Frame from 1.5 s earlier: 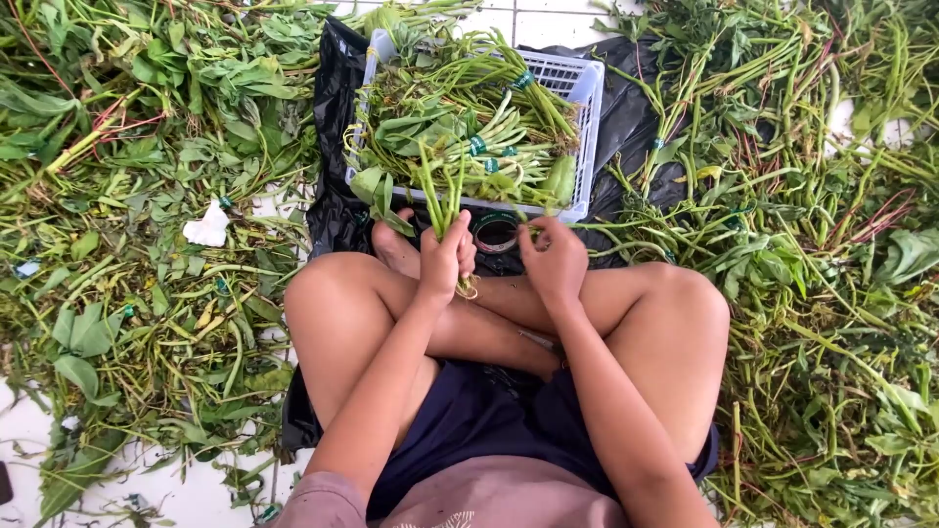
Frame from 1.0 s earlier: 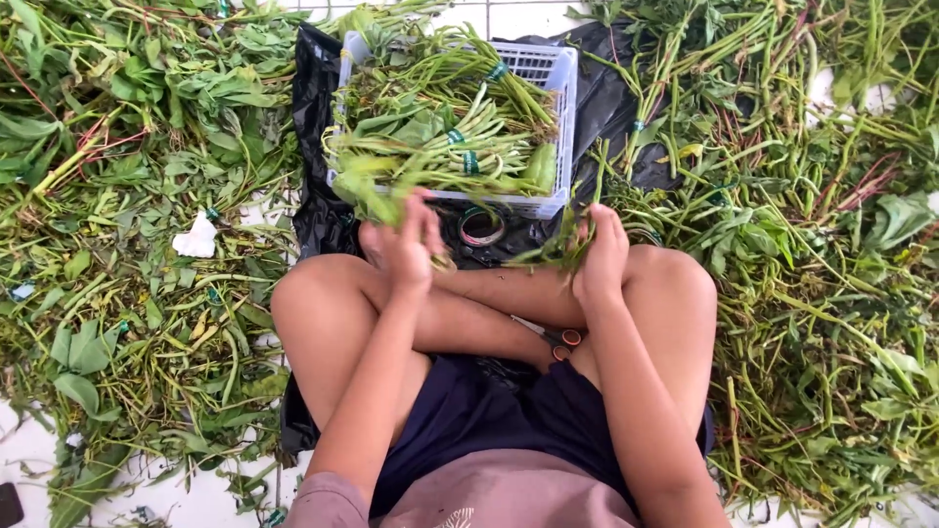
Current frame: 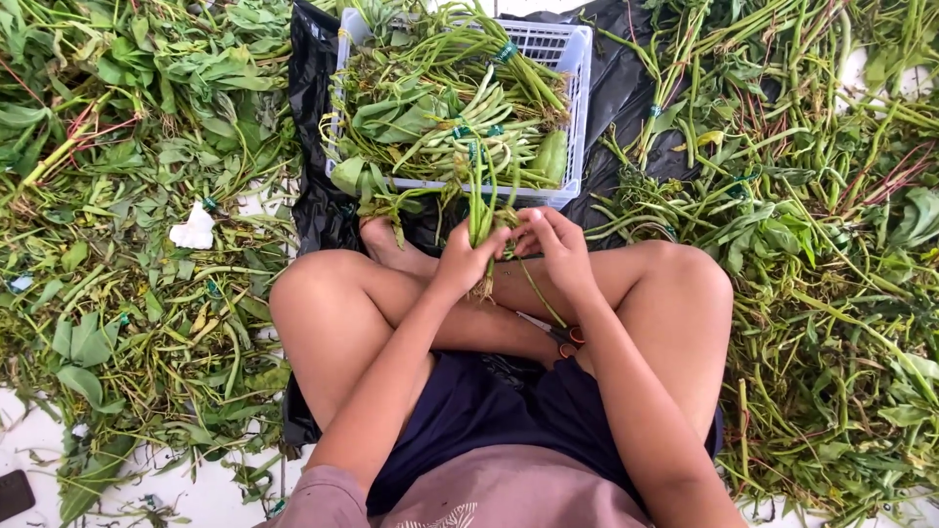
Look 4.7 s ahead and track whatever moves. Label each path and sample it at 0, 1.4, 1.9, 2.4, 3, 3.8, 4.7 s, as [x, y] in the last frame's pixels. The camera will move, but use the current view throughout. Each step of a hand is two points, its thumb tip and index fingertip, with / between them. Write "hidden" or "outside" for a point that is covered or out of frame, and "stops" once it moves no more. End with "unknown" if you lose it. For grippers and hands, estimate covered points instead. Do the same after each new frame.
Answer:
bunch of green stems: [481, 217] [427, 209] [449, 213] [436, 213] [463, 214] [455, 212] [472, 213]
curved green stem: hidden [507, 224] [542, 221] [571, 208] [501, 221] [535, 226] [519, 230]
left hand: [509, 228]/[501, 243] [448, 196]/[458, 214] [467, 207]/[474, 219] [457, 206]/[454, 216] [491, 213]/[486, 211] [477, 210]/[470, 213] [493, 210]/[493, 221]
right hand: [538, 213]/[519, 215] [534, 247]/[540, 223] [569, 206]/[581, 190] [573, 203]/[592, 190] [488, 257]/[492, 241] [537, 232]/[516, 221] [492, 245]/[500, 228]

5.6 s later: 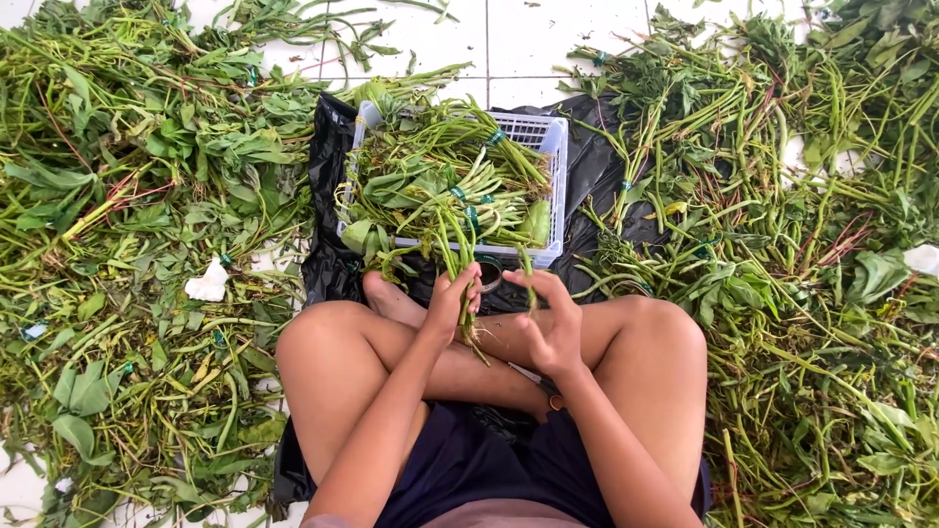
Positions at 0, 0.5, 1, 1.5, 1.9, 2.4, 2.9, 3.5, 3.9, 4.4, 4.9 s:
bunch of green stems: [459, 267] [466, 266] [466, 264] [446, 261] [446, 262] [453, 262] [450, 263] [442, 262] [455, 269] [426, 259] [446, 271]
curved green stem: [528, 282] [454, 302] hidden hidden hidden hidden hidden hidden hidden hidden hidden
left hand: [473, 267]/[479, 276] [467, 268]/[487, 274] [466, 258]/[482, 276] [466, 256]/[470, 278] [468, 253]/[468, 276] [469, 256]/[474, 273] [453, 250]/[469, 267] [458, 251]/[465, 281] [498, 264]/[491, 272] [449, 254]/[444, 287] [475, 270]/[478, 270]
right hand: [515, 319]/[514, 279] [477, 347]/[460, 343] [491, 306]/[480, 273] [476, 303]/[482, 278] [471, 310]/[474, 304] [467, 311]/[477, 308] [466, 319]/[477, 316] [460, 320]/[466, 307] [468, 310]/[468, 312] [477, 346]/[485, 341] [550, 299]/[538, 304]

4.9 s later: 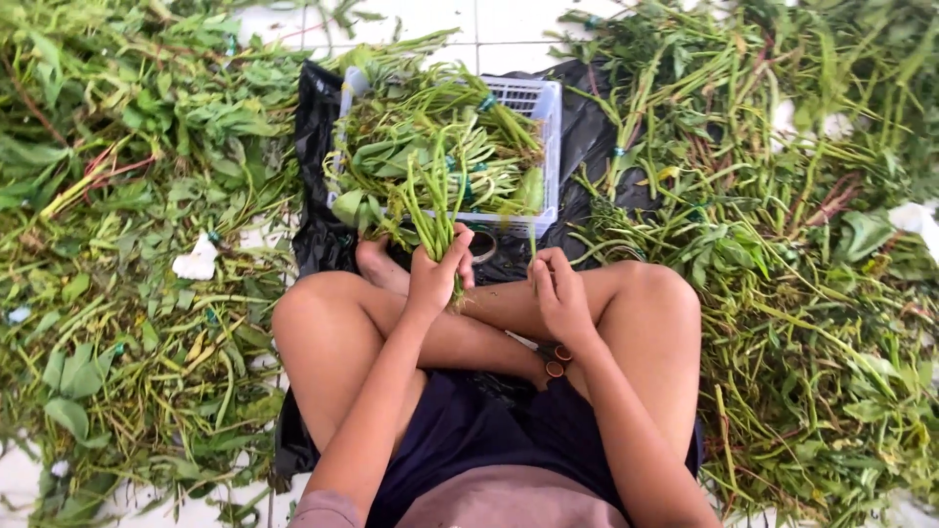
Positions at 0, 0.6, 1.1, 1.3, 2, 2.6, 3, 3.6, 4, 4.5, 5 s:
bunch of green stems: [439, 238] [484, 253] [515, 229] [535, 209] [536, 178] [534, 177] stops
left hand: [467, 235]/[470, 236] [512, 249]/[504, 266] [537, 220]/[535, 256] [556, 204]/[559, 226] [554, 179]/[555, 194] [551, 177]/[553, 191] stops
right hand: [542, 263]/[531, 268] [515, 294]/[520, 291] [539, 283]/[541, 282] [608, 244]/[600, 250] [579, 223]/[589, 203] [586, 210]/[588, 216] [549, 184]/[552, 189] [539, 201]/[537, 200] [545, 196]/[548, 187] [546, 190]/[547, 177] [550, 192]/[556, 202]

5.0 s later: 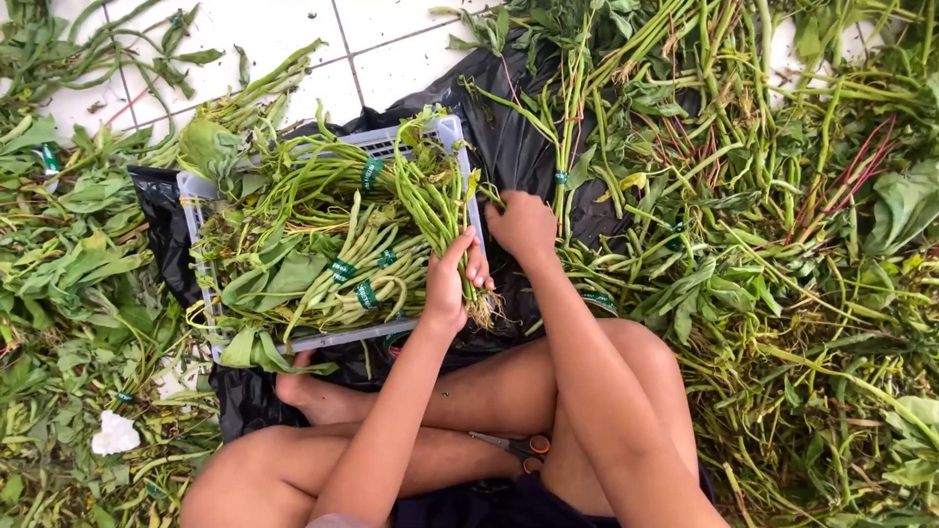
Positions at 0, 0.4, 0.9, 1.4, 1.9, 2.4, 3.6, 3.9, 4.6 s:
bunch of green stems: [445, 232] [447, 231] [447, 251] [420, 310] [429, 314] [432, 306] [432, 310] [426, 317] [416, 320]
thick green stem: hidden [540, 183] [518, 311] [468, 357] [577, 277] [602, 258] [479, 395] [467, 402] [466, 391]
left hand: [469, 229]/[475, 246] [466, 227]/[474, 243] [477, 263]/[482, 276] [449, 313]/[444, 324] [462, 316]/[463, 329] [458, 303]/[457, 324] [406, 295]/[456, 313] [402, 303]/[449, 321] [420, 306]/[441, 324]
right hand: [491, 210]/[503, 218] [516, 193]/[510, 183] [541, 279]/[533, 256] [475, 342]/[475, 303] [557, 274]/[564, 266] [586, 253]/[601, 265] [467, 373]/[461, 367] [436, 381]/[455, 389] [486, 368]/[454, 335]

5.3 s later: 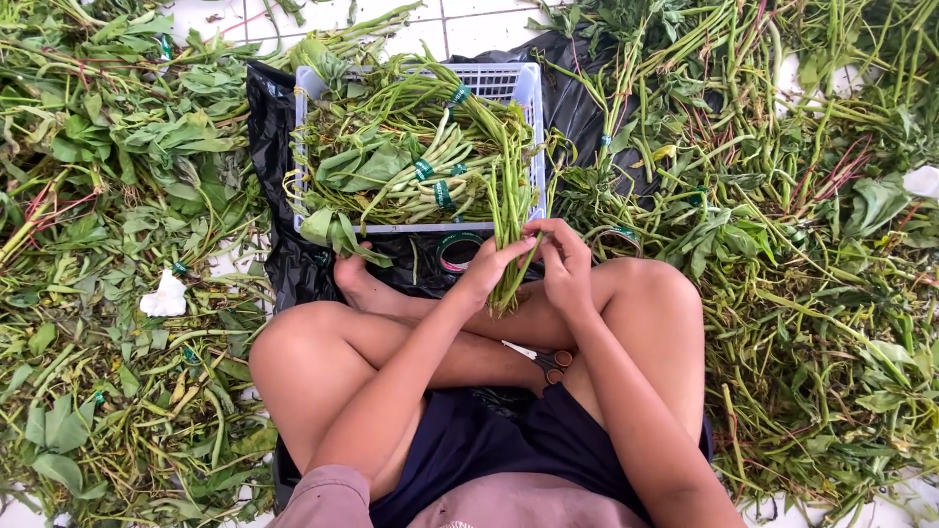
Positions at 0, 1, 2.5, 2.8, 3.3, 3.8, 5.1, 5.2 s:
bunch of green stems: [509, 227] [508, 231] [523, 221] [612, 159] [563, 172] [561, 181] [413, 246] [385, 252]
left hand: [530, 239]/[525, 248] [526, 253]/[518, 252] [545, 225]/[529, 261] [648, 168]/[616, 217] [586, 171]/[572, 215] [586, 185]/[569, 219] [460, 253]/[460, 242] [431, 257]/[435, 257]
right hand: [544, 238]/[525, 229] [531, 235]/[548, 204] [643, 196]/[644, 189] [620, 240]/[631, 218] [705, 165]/[697, 159] [676, 185]/[679, 169] [485, 281]/[482, 258] [472, 283]/[472, 260]

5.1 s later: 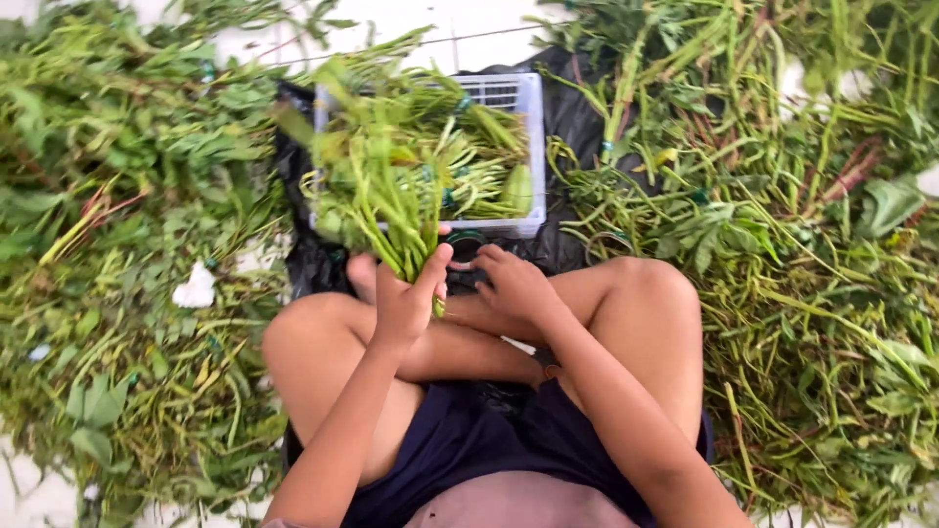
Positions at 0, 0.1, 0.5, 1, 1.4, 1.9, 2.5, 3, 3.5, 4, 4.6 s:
bunch of green stems: [403, 242] [379, 248] [390, 277] [409, 282] [429, 307] [441, 304] stops
roll of green tape: [465, 249] [465, 249] [470, 246] [476, 277] [496, 331] [497, 314] [496, 306] stops
left hand: [445, 248]/[447, 240] [421, 253]/[425, 254] [415, 269]/[414, 293] [447, 282]/[436, 290] [466, 311]/[456, 315] [487, 312]/[473, 312] [479, 309]/[465, 333] [478, 317]/[456, 323] [484, 322]/[468, 321] [478, 315]/[477, 311] [479, 317]/[472, 306]
right hand: [480, 288]/[478, 267] [469, 292]/[471, 271] [466, 279]/[485, 274] [494, 275]/[504, 273] [525, 307]/[516, 324] [534, 308]/[519, 284] [517, 303]/[513, 276] [529, 290]/[509, 282] [525, 288]/[508, 283] [522, 284]/[504, 286] [531, 287]/[495, 293]

